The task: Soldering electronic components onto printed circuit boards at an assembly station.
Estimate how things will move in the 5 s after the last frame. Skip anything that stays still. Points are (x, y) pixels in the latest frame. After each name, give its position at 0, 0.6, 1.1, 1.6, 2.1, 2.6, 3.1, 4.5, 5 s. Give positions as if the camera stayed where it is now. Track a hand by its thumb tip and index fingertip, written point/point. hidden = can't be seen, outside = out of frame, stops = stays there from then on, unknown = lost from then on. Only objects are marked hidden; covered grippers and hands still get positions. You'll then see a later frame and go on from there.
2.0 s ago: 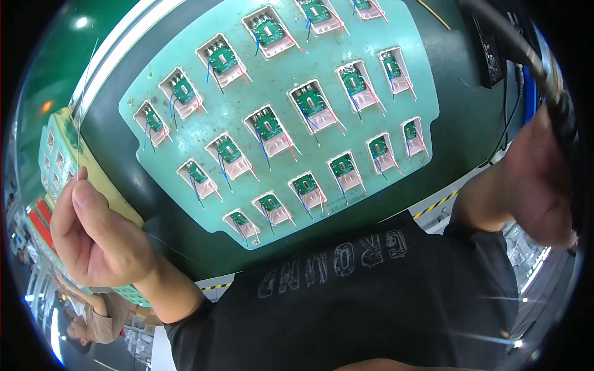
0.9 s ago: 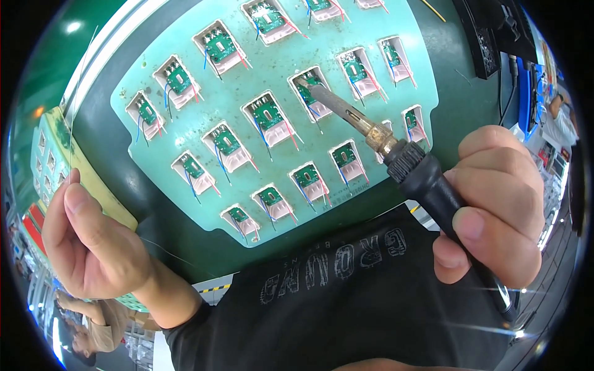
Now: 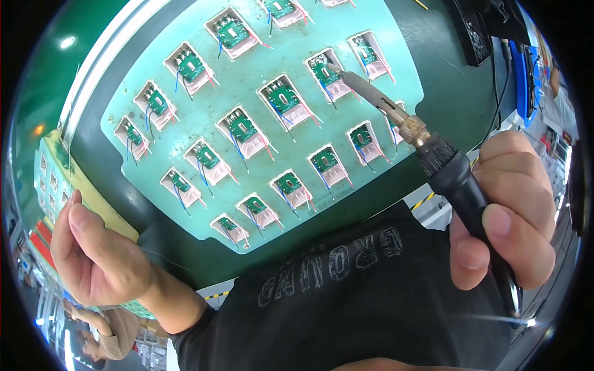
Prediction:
soldering iron: (440, 160) (430, 145) hidden (524, 100) (476, 125) (469, 110) (469, 113) (506, 141) (512, 138)
thin solder wire: (73, 181) (74, 181) (73, 184) (68, 178) (74, 179) (77, 179) (76, 179) (62, 173) (62, 164)
left hand: (72, 216)/(67, 201) (74, 215)/(68, 200) (70, 215)/(63, 200) (66, 207)/(63, 192) (72, 205)/(66, 191) (73, 204)/(69, 189) (73, 205)/(69, 189) (61, 200)/(59, 186) (64, 202)/(60, 188)
right hand: (459, 281)/(505, 222) (437, 260)/(490, 200) (568, 175)/(567, 140) unknown

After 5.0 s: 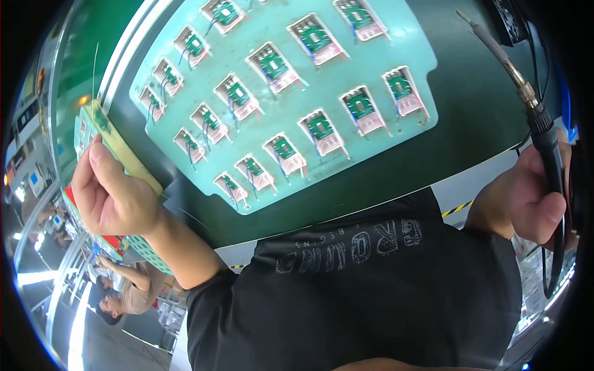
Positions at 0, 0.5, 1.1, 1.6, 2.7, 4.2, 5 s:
soldering iron: (540, 122) (541, 109) (558, 126) hidden hidden hidden hidden
thin solder wire: (96, 125) (97, 130) (105, 137) (91, 134) hidden hidden hidden
teal fixture plate with cutouts: (265, 88) (265, 88) (265, 88) (265, 88) (262, 71) (154, 241) (149, 253)
cream tray of circuit boards: hidden hidden hidden hidden (248, 112) (222, 113) (142, 27)
left hand: (94, 152)/(92, 143) (97, 151)/(94, 145) (104, 165)/(97, 157) (91, 151)/(95, 140) (164, 163)/(179, 171) (167, 278)/(176, 272) (156, 230)/(172, 216)
right hand: (550, 204)/(541, 173) (557, 189)/(554, 158) unknown

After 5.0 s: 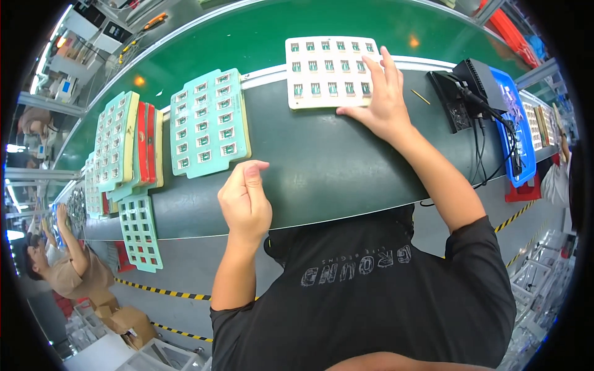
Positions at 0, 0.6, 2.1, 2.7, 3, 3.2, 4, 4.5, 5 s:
soldering iron: (471, 97) (471, 97) (471, 97) (471, 97) (471, 97) (471, 97) (472, 97) (504, 118) (445, 118)
thin solder wire: hidden (175, 191) (254, 111) (263, 113) (269, 119) (273, 122) (290, 138) (292, 137) (267, 126)
cream tray of circuit boards: (332, 72) (312, 26) hidden hidden hidden hidden hidden hidden hidden
teal fixture tray with circuit boards: (209, 122) (209, 122) (344, 123) (345, 125) (347, 121) (338, 135) (343, 134) (346, 135) (340, 137)
left hand: (251, 167)/(262, 171) (196, 194)/(218, 185) (267, 116)/(275, 131) (273, 130)/(279, 135) (272, 130)/(277, 136) (271, 130)/(276, 137) (286, 135)/(292, 146) (287, 136)/(295, 143) (267, 127)/(265, 124)
right hand: (347, 108)/(368, 58) (327, 45)/(341, 6) (400, 79)/(394, 74) (395, 91)/(389, 85) (396, 94)/(387, 85) (419, 105)/(415, 91) (486, 105)/(484, 103) (522, 130)/(517, 125) (470, 141)/(473, 126)

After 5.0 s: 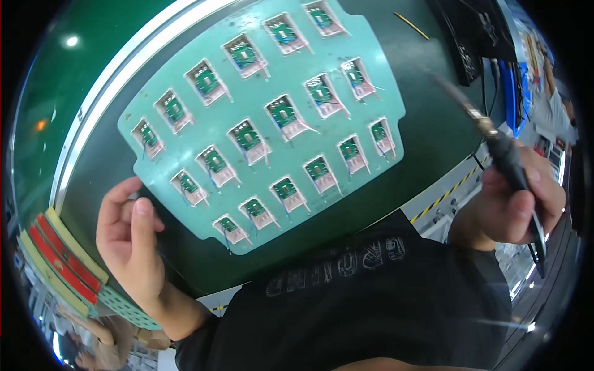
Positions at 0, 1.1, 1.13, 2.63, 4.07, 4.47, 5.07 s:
soldering iron: (503, 150) (436, 131) (436, 131) (428, 128) (445, 134) (434, 129) (436, 134)
thin solder wire: (141, 190) (75, 224) (74, 224) (79, 220) (82, 217) stops
left hand: (141, 201)/(139, 181) (79, 236)/(99, 228) (80, 234)/(99, 227) (87, 224)/(106, 225) (90, 222)/(109, 221) stops
right hand: (524, 207)/(536, 171) (445, 198)/(479, 161) (445, 198)/(479, 161) (437, 205)/(470, 158) (438, 215)/(473, 149) (429, 215)/(468, 152) (434, 218)/(467, 157)

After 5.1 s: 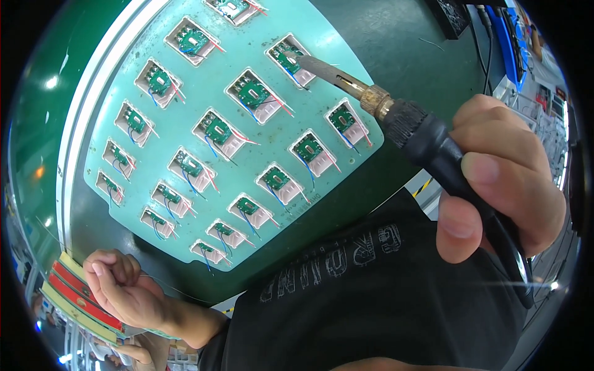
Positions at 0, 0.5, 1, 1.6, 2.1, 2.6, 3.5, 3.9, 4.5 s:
soldering iron: (408, 125) (396, 119) (396, 116) (474, 121) (501, 78) (488, 79) (424, 129) (474, 148) (353, 227)
thin solder wire: (85, 262) (88, 259) (88, 260) (84, 264) (72, 260) (66, 263) (78, 269) (79, 274) (85, 273)
left hand: (93, 264)/(109, 259) (93, 262)/(109, 258) (94, 261)/(109, 258) (87, 269)/(103, 263) (74, 267)/(91, 262) (73, 268)/(91, 263) (84, 277)/(102, 270) (86, 280)/(103, 275) (93, 281)/(109, 272)
right hand: (420, 240)/(466, 154) (404, 232)/(449, 137) (405, 227)/(456, 144) (517, 213)/(534, 139) (530, 140)/(528, 96) (539, 146)/(534, 99) (456, 241)/(498, 165) (513, 264)/(539, 186) (373, 329)/(417, 285)

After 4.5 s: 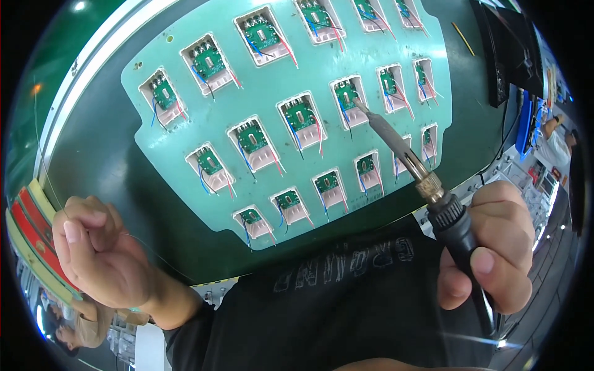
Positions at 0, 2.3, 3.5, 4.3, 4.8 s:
soldering iron: (448, 216) (443, 219) (437, 202) (436, 191) (476, 211)
thin solder wire: (60, 211) (64, 205) (63, 208) (67, 205) (70, 203)
right hand: (451, 299)/(492, 255) (419, 307)/(478, 260) (413, 300)/(477, 247) (422, 284)/(484, 237) (486, 289)/(514, 241)

